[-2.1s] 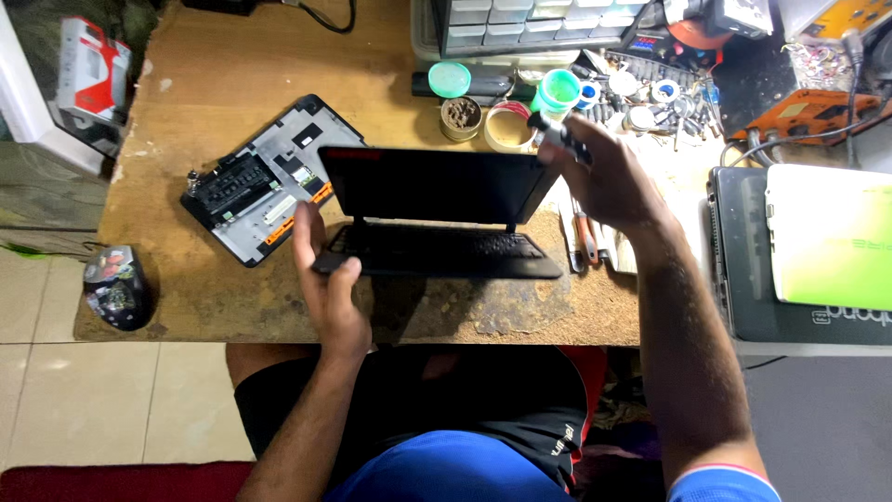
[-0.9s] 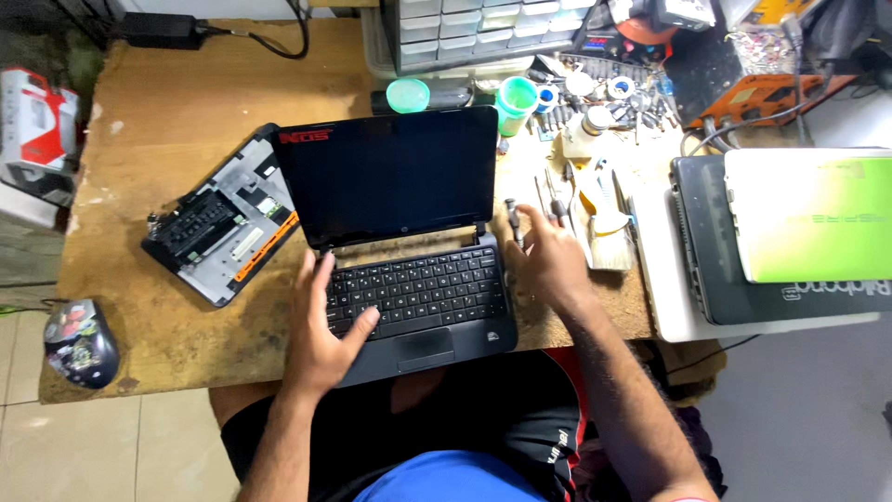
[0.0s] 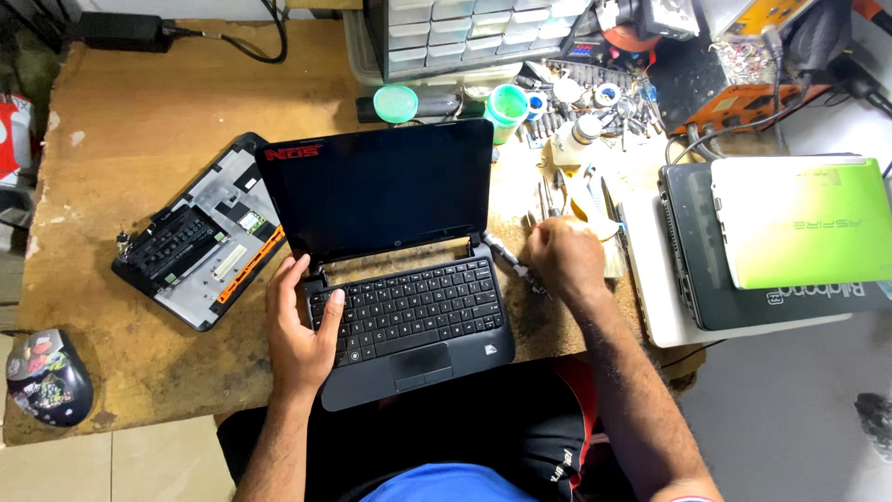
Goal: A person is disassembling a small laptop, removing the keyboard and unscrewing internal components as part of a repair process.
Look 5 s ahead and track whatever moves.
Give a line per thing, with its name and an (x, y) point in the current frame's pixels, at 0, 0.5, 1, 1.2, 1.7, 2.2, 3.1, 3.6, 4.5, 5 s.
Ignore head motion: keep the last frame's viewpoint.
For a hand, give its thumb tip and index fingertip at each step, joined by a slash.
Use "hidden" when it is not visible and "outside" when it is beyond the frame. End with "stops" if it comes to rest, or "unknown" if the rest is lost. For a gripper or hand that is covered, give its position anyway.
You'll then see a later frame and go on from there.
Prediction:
flat metal pry tool with white and orange label: hidden (539, 263) (537, 264) (473, 258) (333, 285) (341, 281) (368, 274) (378, 271) (398, 268) (410, 265)
left hand: (339, 291)/(308, 256) (336, 291)/(304, 256) (332, 290)/(300, 257) (289, 293)/(276, 267) (283, 292)/(284, 271) (304, 294)/(298, 268) (324, 294)/(325, 267) (337, 296)/(340, 276) (403, 291)/(385, 280) (405, 292)/(387, 278)
right hand: (534, 236)/(535, 242) (527, 272)/(540, 266) (520, 282)/(543, 278) (479, 266)/(476, 264) (341, 284)/(344, 278) (338, 278)/(341, 279) (369, 272)/(371, 275) (384, 269)/(381, 271) (403, 263)/(401, 260) (419, 258)/(416, 262)

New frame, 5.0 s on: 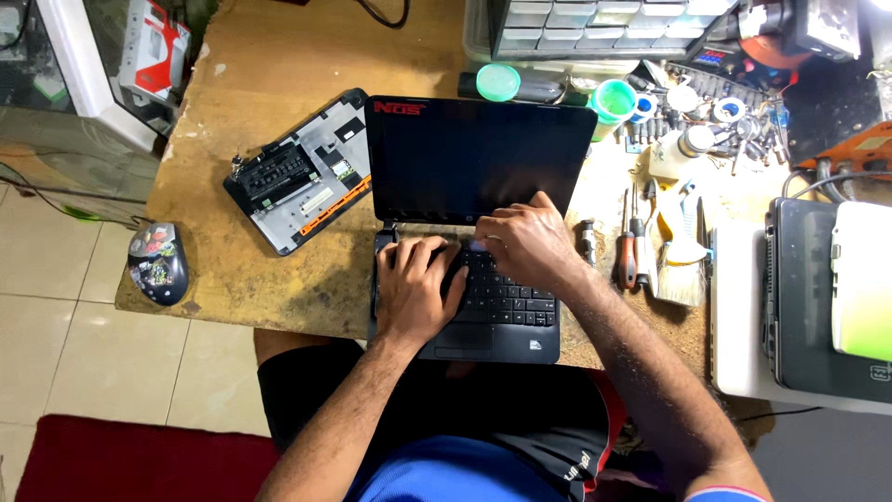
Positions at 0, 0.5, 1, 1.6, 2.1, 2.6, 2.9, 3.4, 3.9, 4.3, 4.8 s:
black laptop keyboard: (470, 286) (470, 286) (470, 286) (472, 290) (467, 316) (479, 294) (478, 284) (473, 280) (482, 285) (484, 279) (490, 274)
flat metal pry tool with white and orange label: (478, 245) (497, 248) (515, 248) (549, 258) (580, 325) (607, 341) (534, 352) (519, 330) (536, 358) (535, 347) (539, 327)
left hand: (469, 269)/(455, 252) (472, 269)/(453, 249) (482, 257)/(457, 251) (477, 257)/(456, 261) (421, 323)/(414, 309) (422, 294)/(405, 280) (426, 280)/(399, 266) (420, 282)/(394, 278) (408, 278)/(392, 262) (400, 281)/(379, 302) (412, 284)/(398, 291)
right hand: (488, 241)/(485, 244) (503, 244)/(501, 243) (524, 244)/(521, 248) (524, 263)/(544, 249) (530, 321)/(546, 311) (568, 305)/(581, 301) (524, 327)/(521, 325) (523, 330)/(516, 323) (527, 338)/(515, 326) (511, 334)/(520, 317) (524, 309)/(529, 311)

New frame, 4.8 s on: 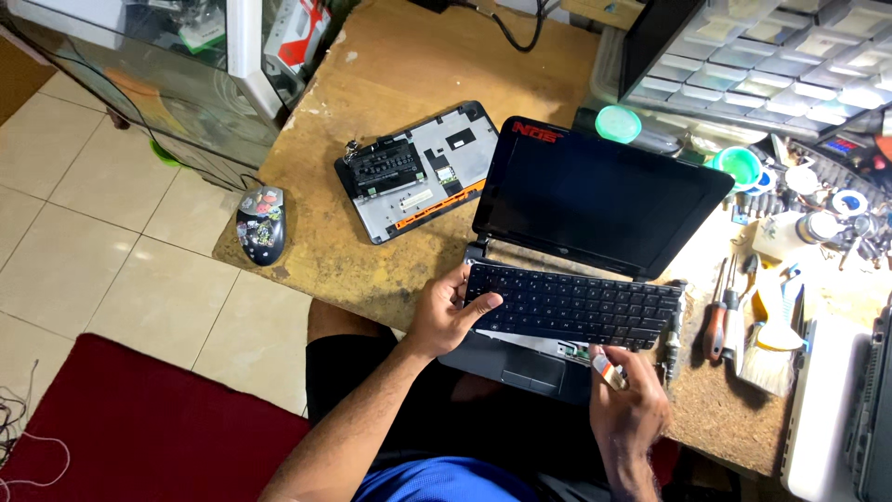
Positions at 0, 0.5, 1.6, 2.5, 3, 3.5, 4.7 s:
black laptop keyboard: (570, 305) (381, 122) (387, 148) stops
black and silver screwdriver: (673, 335) (673, 335) (673, 335) (535, 252) (501, 229) (484, 238) (472, 246)
flat metal pry tool with white and orange label: (608, 371) (630, 379) (616, 320) (386, 229) hidden hidden hidden
left hand: (499, 298)/(480, 301) (297, 175)/(310, 189) (523, 301)/(524, 308) (460, 256)/(455, 252) (459, 259)/(467, 253) (460, 263)/(465, 255) (455, 265)/(462, 255)
right hand: (596, 349)/(600, 353) (585, 353)/(599, 348) (542, 345)/(560, 309) (537, 266)/(570, 216) (494, 244)/(520, 197) (471, 250)/(482, 217) (480, 244)/(473, 235)

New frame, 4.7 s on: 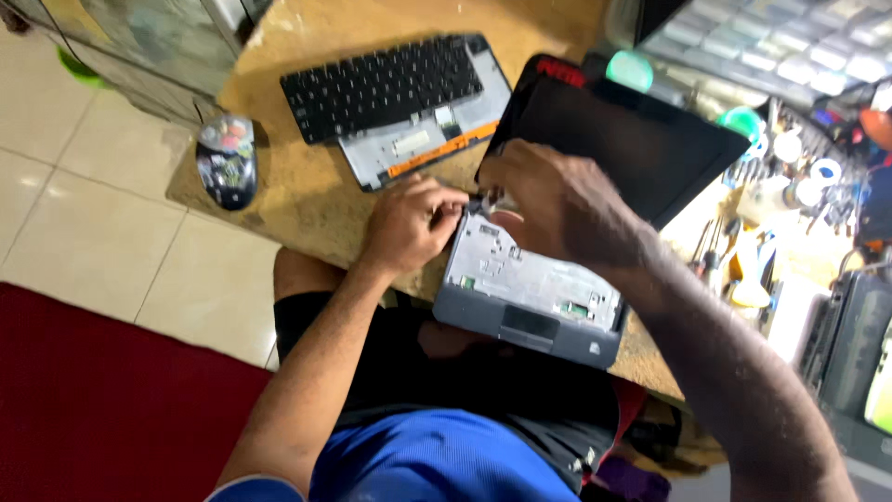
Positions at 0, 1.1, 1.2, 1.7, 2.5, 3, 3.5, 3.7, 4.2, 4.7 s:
black and silver screwdriver: (491, 199) (498, 198) (499, 198) (497, 200) (544, 232) (529, 237) (509, 233) (514, 234) (526, 237) (557, 228)
flat metal pry tool with white and orange label: hidden (432, 215) (436, 216) (454, 211) stops
left hand: (456, 219)/(465, 208) (447, 206)/(450, 200) (450, 209)/(454, 203) (460, 217)/(464, 210) (393, 200)/(390, 194) (425, 203)/(414, 190) (488, 228)/(489, 227) (488, 228)/(493, 223) (484, 231)/(494, 223) (500, 240)/(504, 235)
right hand: (499, 198)/(491, 187) (500, 205)/(490, 181) (495, 219)/(493, 182) (499, 210)/(496, 198) (542, 229)/(543, 227) (530, 245)/(525, 233) (518, 242)/(503, 219) (524, 240)/(513, 223) (533, 245)/(520, 234) (560, 235)/(556, 223)

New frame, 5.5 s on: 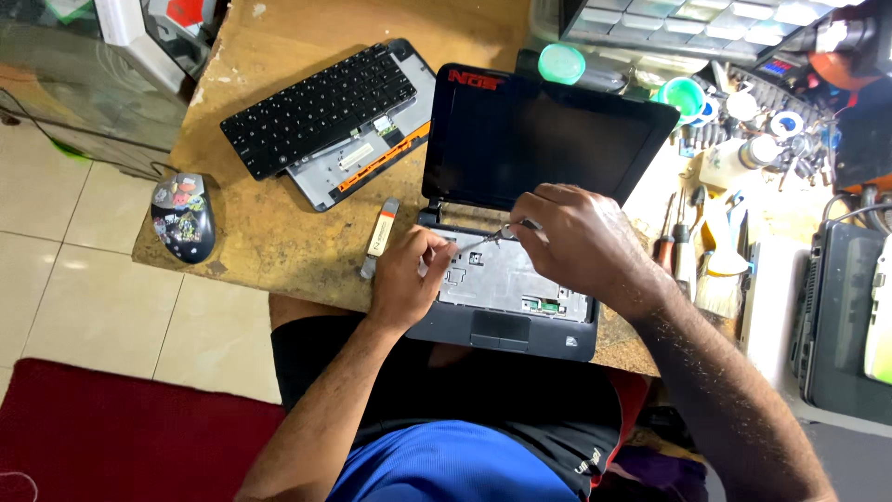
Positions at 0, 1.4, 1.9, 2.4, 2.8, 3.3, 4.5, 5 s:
black and silver screwdriver: (505, 234) (492, 236) (487, 237) (496, 236) (509, 231) (501, 258) (406, 293) (410, 294)
left hand: (452, 244)/(441, 256) (380, 233)/(382, 223) (447, 249)/(455, 241) (445, 250)/(455, 242) (449, 247)/(456, 239) (409, 253)/(409, 245) (409, 301)/(411, 283) (407, 307)/(407, 289)
right hand: (516, 227)/(514, 219) (504, 237)/(498, 221) (505, 235)/(500, 222) (510, 242)/(497, 226) (518, 241)/(506, 223) (498, 256)/(496, 249) (423, 297)/(427, 308) (416, 303)/(412, 297)

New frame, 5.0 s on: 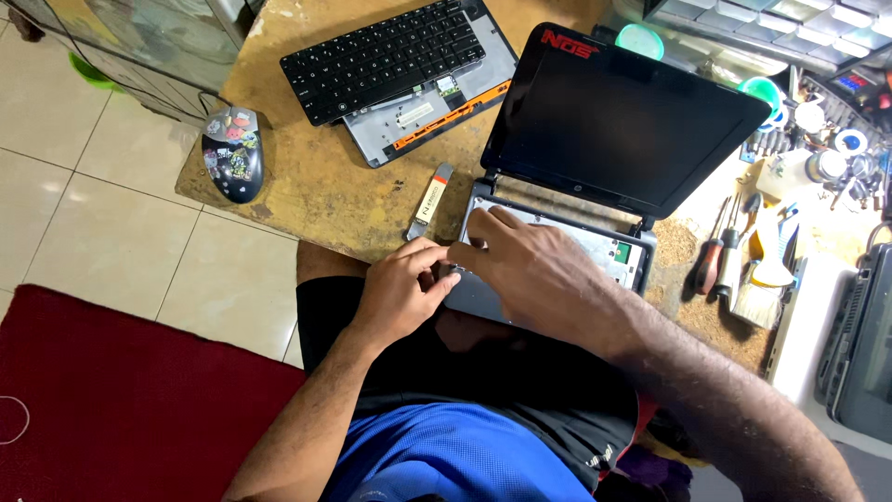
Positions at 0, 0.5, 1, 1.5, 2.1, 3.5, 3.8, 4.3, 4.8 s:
black and silver screwdriver: (469, 261) (476, 261) (474, 262) (515, 254) (570, 242) (663, 242) (662, 241) (648, 237) (640, 236)
left hand: (452, 276)/(453, 258) (453, 280)/(457, 252) (462, 282)/(468, 243) (460, 282)/(467, 247) (464, 249)/(462, 242) (611, 250)/(608, 242) (597, 251)/(597, 242) stops
right hand: (474, 271)/(470, 265) (494, 262)/(472, 264) (485, 280)/(481, 257) (484, 270)/(480, 263) (573, 248)/(568, 239) (674, 247)/(674, 246) (673, 244)/(672, 243) (665, 244)/(663, 244) (653, 253)/(639, 249)

